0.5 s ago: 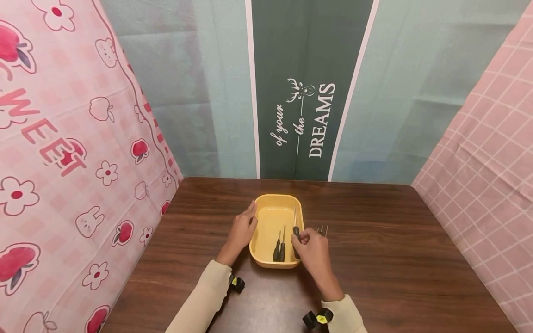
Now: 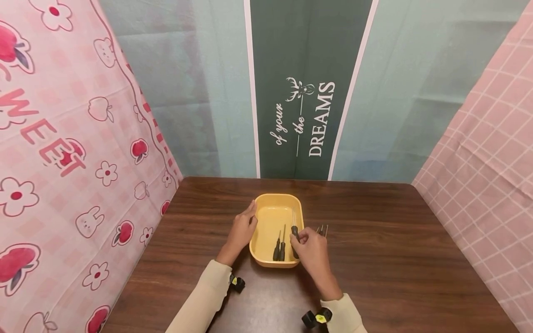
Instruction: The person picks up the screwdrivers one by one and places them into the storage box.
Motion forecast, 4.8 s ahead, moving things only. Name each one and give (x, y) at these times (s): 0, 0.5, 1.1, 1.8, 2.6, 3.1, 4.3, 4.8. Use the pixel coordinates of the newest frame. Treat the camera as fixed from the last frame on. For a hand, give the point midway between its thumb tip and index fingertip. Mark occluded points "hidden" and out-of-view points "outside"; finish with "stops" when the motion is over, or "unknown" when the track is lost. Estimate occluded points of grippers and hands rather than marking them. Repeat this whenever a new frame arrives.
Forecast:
large black-handled screwdriver: (295, 232) (292, 232) (291, 232) (285, 232) (281, 232) (279, 232) stops
right hand: (301, 241) (297, 241) (295, 240) (290, 240) (286, 241) (283, 241) stops

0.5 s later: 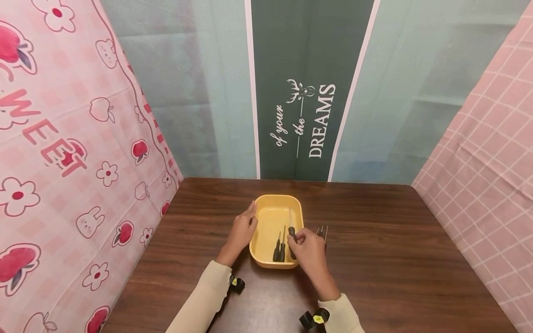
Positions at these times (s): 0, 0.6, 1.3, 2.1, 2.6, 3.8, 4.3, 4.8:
large black-handled screwdriver: (292, 233) (291, 233) (286, 233) (281, 233) (279, 233) (276, 234) stops
right hand: (298, 242) (295, 241) (290, 242) (286, 242) (283, 242) (281, 243) stops

